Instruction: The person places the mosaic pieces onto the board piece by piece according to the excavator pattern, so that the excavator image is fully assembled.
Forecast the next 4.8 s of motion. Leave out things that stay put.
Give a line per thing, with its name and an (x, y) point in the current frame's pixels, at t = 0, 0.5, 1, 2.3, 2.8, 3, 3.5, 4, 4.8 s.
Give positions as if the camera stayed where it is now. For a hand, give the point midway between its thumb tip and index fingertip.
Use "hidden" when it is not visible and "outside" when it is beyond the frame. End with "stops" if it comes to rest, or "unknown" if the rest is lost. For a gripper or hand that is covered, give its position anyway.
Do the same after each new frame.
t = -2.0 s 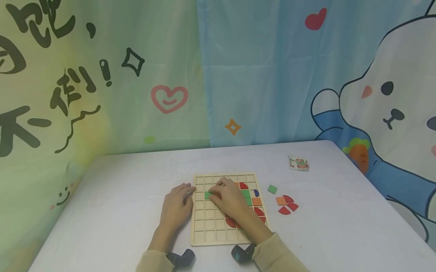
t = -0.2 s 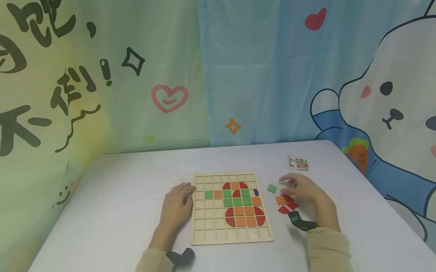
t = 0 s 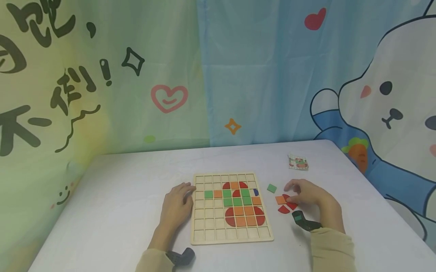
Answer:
red quarter-circle tile: (287, 198) (281, 184) (275, 179) (214, 188) (207, 194) (204, 194) (198, 197) (200, 200) (199, 195)
right hand: (288, 194) (284, 185) (276, 178) (216, 187) (211, 191) (211, 189) (205, 195) (204, 198) (205, 194)

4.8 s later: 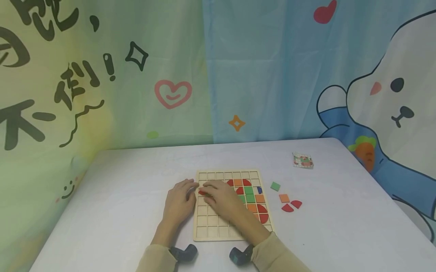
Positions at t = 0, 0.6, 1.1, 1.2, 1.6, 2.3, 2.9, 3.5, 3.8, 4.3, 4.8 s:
green square tile: (275, 186) (275, 186) (275, 186) (275, 186) (275, 186) (275, 186) (275, 186) (272, 185) (269, 186) (268, 186) (232, 182)
right hand: (208, 191) (210, 188) (212, 187) (213, 189) (212, 194) (214, 194) (279, 181) (276, 185) (274, 185) (272, 184) (238, 180)

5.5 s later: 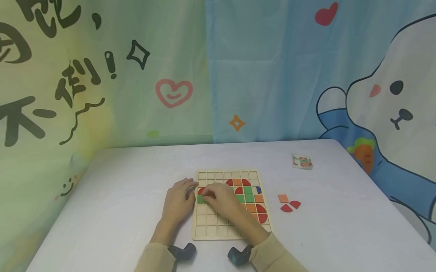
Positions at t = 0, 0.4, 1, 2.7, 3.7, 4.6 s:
orange square tile: (283, 199) (283, 199) (283, 199) (277, 185) (213, 194) (201, 209)
right hand: (208, 195) (208, 196) (213, 193) (278, 183) (220, 191) (207, 203)

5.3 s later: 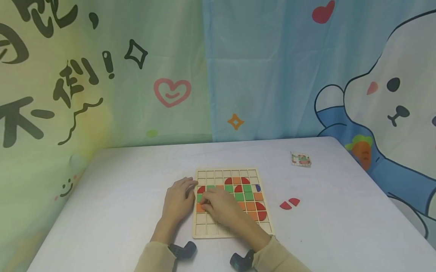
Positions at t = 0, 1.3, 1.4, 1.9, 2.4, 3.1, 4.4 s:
red quarter-circle tile: (294, 202) (294, 202) (294, 202) (294, 202) (279, 193) (268, 194) (263, 180)
right hand: (207, 204) (290, 190) (298, 193) (300, 195) (284, 188) (270, 191) (263, 181)

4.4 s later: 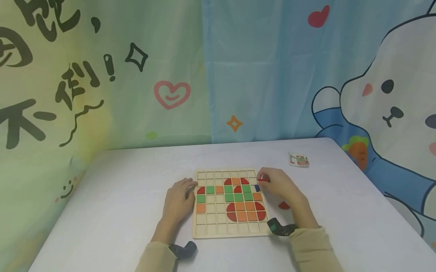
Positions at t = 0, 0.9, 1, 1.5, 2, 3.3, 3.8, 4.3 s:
red quarter-circle tile: (262, 180) (210, 202) (208, 203) (201, 208) (201, 205) (202, 210) (200, 218) (200, 208)
right hand: (262, 182) (212, 201) (210, 203) (205, 206) (203, 201) (208, 207) (205, 214) (204, 205)

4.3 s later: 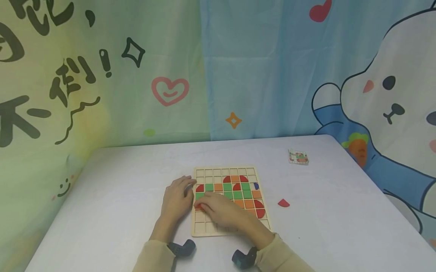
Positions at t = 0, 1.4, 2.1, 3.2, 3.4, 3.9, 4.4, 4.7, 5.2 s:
red quarter-circle tile: (199, 206) (200, 214) stops
right hand: (203, 203) (202, 211) (203, 213) (205, 215) (207, 216) (253, 189) (299, 202) (299, 203) (295, 201)

